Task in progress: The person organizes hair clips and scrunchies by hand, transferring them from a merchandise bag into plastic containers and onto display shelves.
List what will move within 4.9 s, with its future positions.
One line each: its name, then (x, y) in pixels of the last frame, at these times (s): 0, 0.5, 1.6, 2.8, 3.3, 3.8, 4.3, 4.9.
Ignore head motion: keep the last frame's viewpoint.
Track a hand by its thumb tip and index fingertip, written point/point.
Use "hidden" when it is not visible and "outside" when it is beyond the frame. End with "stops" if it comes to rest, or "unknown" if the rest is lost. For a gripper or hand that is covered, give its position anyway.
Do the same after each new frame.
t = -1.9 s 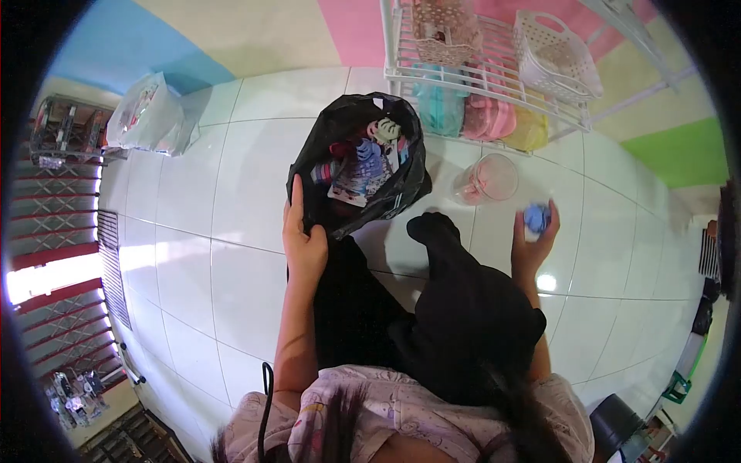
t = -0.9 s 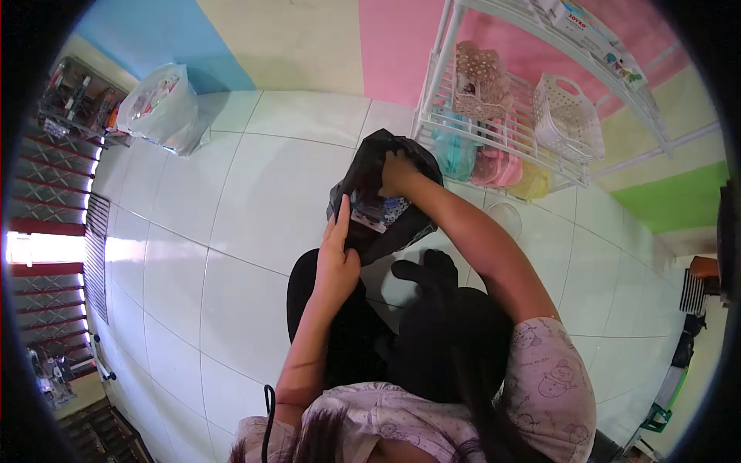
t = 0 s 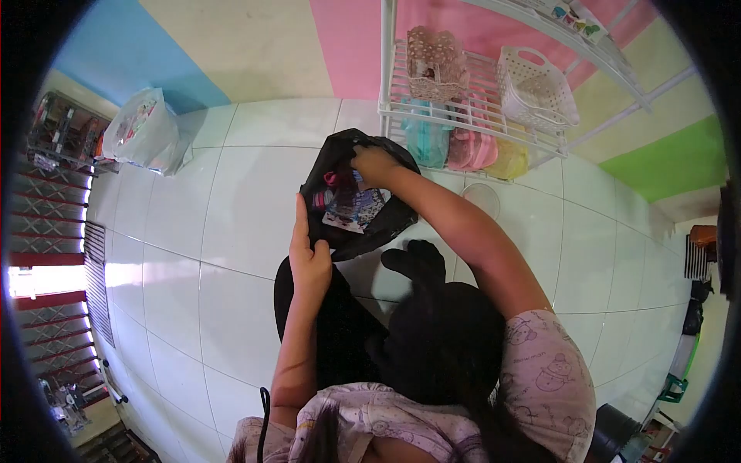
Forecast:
purple claw hair clip: hidden (474, 151) (490, 187) (509, 197) (505, 197) (508, 195) (518, 192) (525, 199)
light pink claw hair clip: hidden (445, 159) (474, 198) (496, 201) (487, 202) (488, 201) (492, 197) (500, 198)
left hand: (318, 247)/(300, 193) (311, 243)/(290, 192) (311, 245)/(291, 193) (311, 246)/(291, 195) (309, 248)/(293, 197) (356, 184)/(369, 150) (349, 181)/(352, 163) (355, 172)/(362, 159)
right hand: (362, 188)/(356, 168) (458, 177)/(447, 143) (481, 199)/(492, 192) (499, 213)/(510, 189) (493, 213)/(505, 189) (488, 206)/(504, 190) (497, 202)/(506, 186) (506, 201)/(516, 189)

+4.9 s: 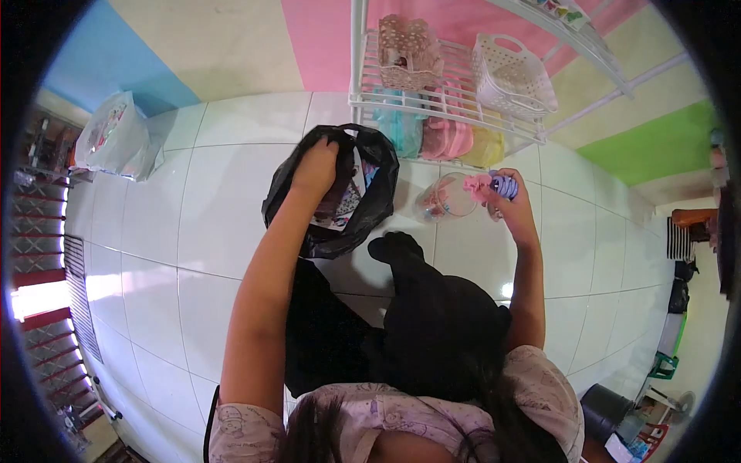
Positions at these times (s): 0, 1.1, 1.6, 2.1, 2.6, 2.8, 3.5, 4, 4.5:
purple claw hair clip: (504, 186) (503, 186) (480, 177) (478, 184) (472, 182) (473, 186) (450, 204) stops
light pink claw hair clip: (477, 186) (479, 180) (458, 166) (455, 174) (454, 168) (460, 166) (498, 186) (507, 188) (501, 192)
blue claw hair clip: hidden hidden hidden (375, 191) (377, 160) (408, 169) (460, 193) (449, 181) (460, 182)
hot pink claw hair clip: hidden hidden hidden hidden (340, 151) (373, 157) (429, 177) (405, 169) (435, 177)
left hand: (326, 167)/(334, 152) (369, 187)/(366, 163) (372, 199)/(375, 172) (372, 178)/(378, 164) (366, 154)/(363, 147) (399, 161)/(396, 149) (450, 180)/(449, 170) (441, 176)/(437, 170) (452, 186)/(459, 178)
right hand: (483, 189)/(493, 177) (486, 186)/(497, 174) (462, 178)/(482, 160) (455, 188)/(480, 155) (451, 183)/(470, 155) (456, 180)/(472, 158) (509, 186)/(500, 176) (519, 195)/(508, 179) (507, 194)/(500, 187)

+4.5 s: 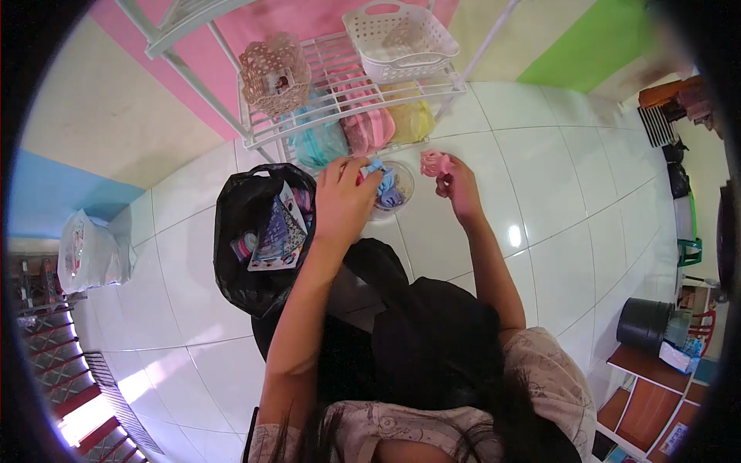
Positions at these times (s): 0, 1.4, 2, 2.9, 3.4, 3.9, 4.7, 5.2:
light pink claw hair clip: (435, 163) (418, 161) (403, 174) (396, 174) (394, 174) (398, 173) (417, 152) (417, 160)
blue claw hair clip: (380, 176) (341, 280) (362, 292) (366, 263) (369, 174) (375, 178) (386, 178) (392, 178)
hot pink claw hair clip: (360, 178) (318, 300) (333, 303) (331, 273) hidden hidden hidden hidden
left hand: (373, 184)/(375, 174) (321, 283)/(321, 278) (343, 294)/(343, 285) (350, 267)/(346, 255) (369, 185)/(371, 173) (374, 191)/(372, 177) (382, 189)/(391, 180) (374, 203)/(385, 180)
right hand: (442, 163)/(433, 158) (424, 166)/(430, 154) (414, 170)/(421, 169) (393, 181)/(406, 152) (399, 167)/(405, 145) (394, 175)/(406, 166) (410, 155)/(423, 152) (416, 162)/(425, 166)

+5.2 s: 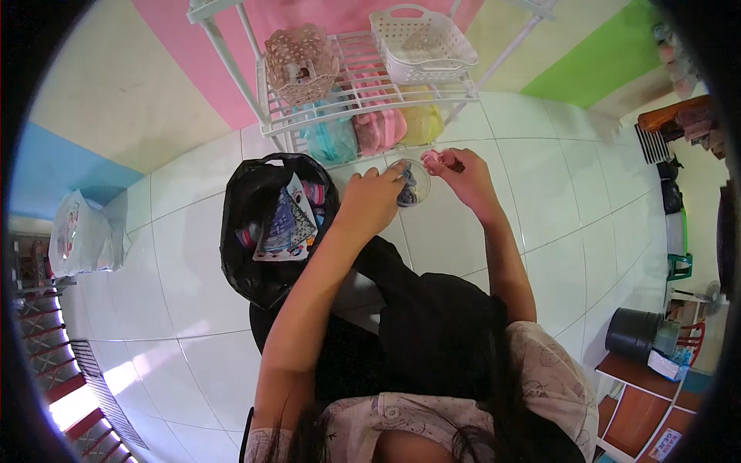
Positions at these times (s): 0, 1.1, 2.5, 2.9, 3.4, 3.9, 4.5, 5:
light pink claw hair clip: (434, 160) (430, 172) (418, 180) stops
blue claw hair clip: hidden hidden hidden hidden (359, 198) (395, 240) (405, 231) (407, 215)
left hand: (387, 199)/(398, 178) (343, 162)/(360, 158) (314, 228)/(315, 214) (313, 220)/(317, 202) (367, 221)/(342, 186) (406, 249)/(371, 207) (384, 218)/(398, 219) (376, 216)/(391, 212)
right hand: (431, 162)/(438, 167) (421, 160)/(442, 148) (374, 188)/(387, 186) (375, 182)/(396, 174) (361, 223)/(364, 188) (406, 249)/(392, 208) (423, 245)/(410, 212) (417, 236)/(412, 201)

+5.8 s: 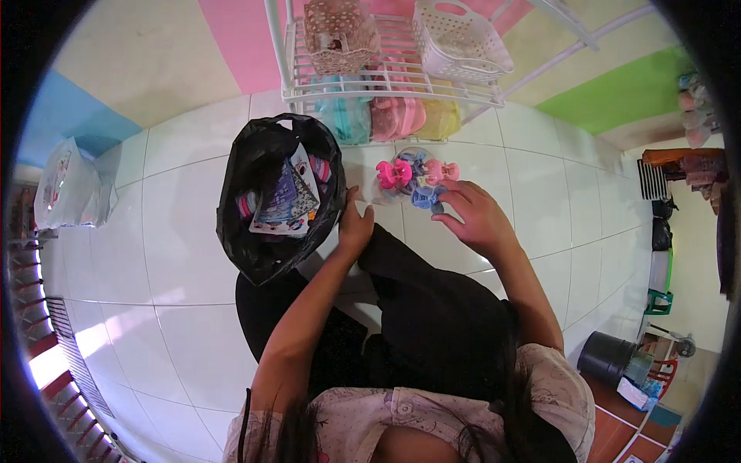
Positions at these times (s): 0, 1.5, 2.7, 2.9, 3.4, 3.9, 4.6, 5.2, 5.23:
clear plastic jar: (408, 176) (531, 170) hidden hidden hidden hidden hidden hidden hidden
light pink claw hair clip: (441, 172) (595, 171) hidden hidden hidden hidden hidden hidden hidden
hot pink claw hair clip: (394, 174) (540, 128) hidden hidden hidden hidden hidden hidden hidden
blue claw hair clip: (427, 198) (631, 221) hidden hidden hidden hidden hidden hidden hidden
left hand: (371, 208)/(356, 187) (487, 213)/(482, 129) (169, 172)/(170, 157) (168, 164)/(170, 152) (161, 187)/(170, 169) (159, 223)/(163, 203) (146, 284)/(144, 266) (129, 323)/(131, 285) (129, 325)/(132, 287)
right hand: (440, 218)/(443, 198) (496, 225)/(524, 159) unknown

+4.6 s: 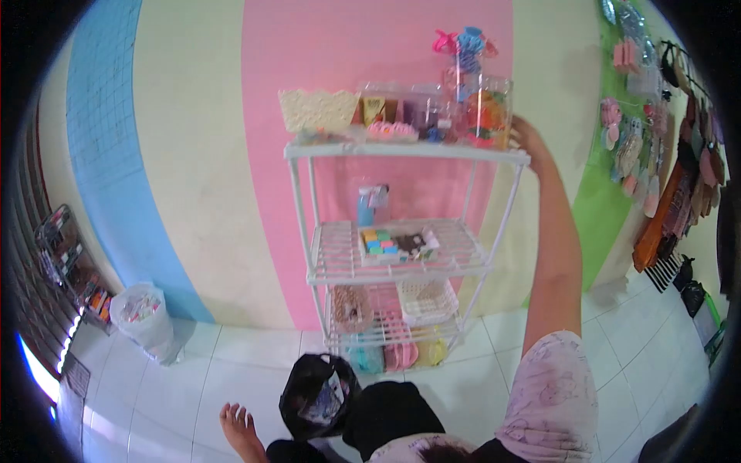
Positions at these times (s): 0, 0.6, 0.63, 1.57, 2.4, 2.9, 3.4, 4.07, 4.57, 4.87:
black plastic bag: (320, 396) (320, 396) (320, 396) (318, 395) (311, 412) stops
stack of sticker sheets: (324, 400) (324, 400) (324, 400) (317, 400) (302, 362) (228, 126) (325, 24) (315, 66) hidden hidden
left hand: (226, 411)/(226, 403) (227, 413)/(234, 401) (228, 414)/(234, 402) (283, 421)/(285, 398) (283, 377)/(279, 362) (228, 178)/(218, 162) (289, 48)/(278, 35) (288, 86)/(283, 88) (249, 195)/(245, 169) (261, 381)/(256, 372)
right hand: (509, 121)/(504, 115) (498, 226)/(517, 211) (486, 242)/(503, 228) (318, 421)/(313, 402) (303, 364)/(294, 343) (278, 135)/(298, 94) (338, 25)/(349, 19) (326, 63)/(335, 50) (397, 101)/(410, 75) (389, 315)/(387, 307)

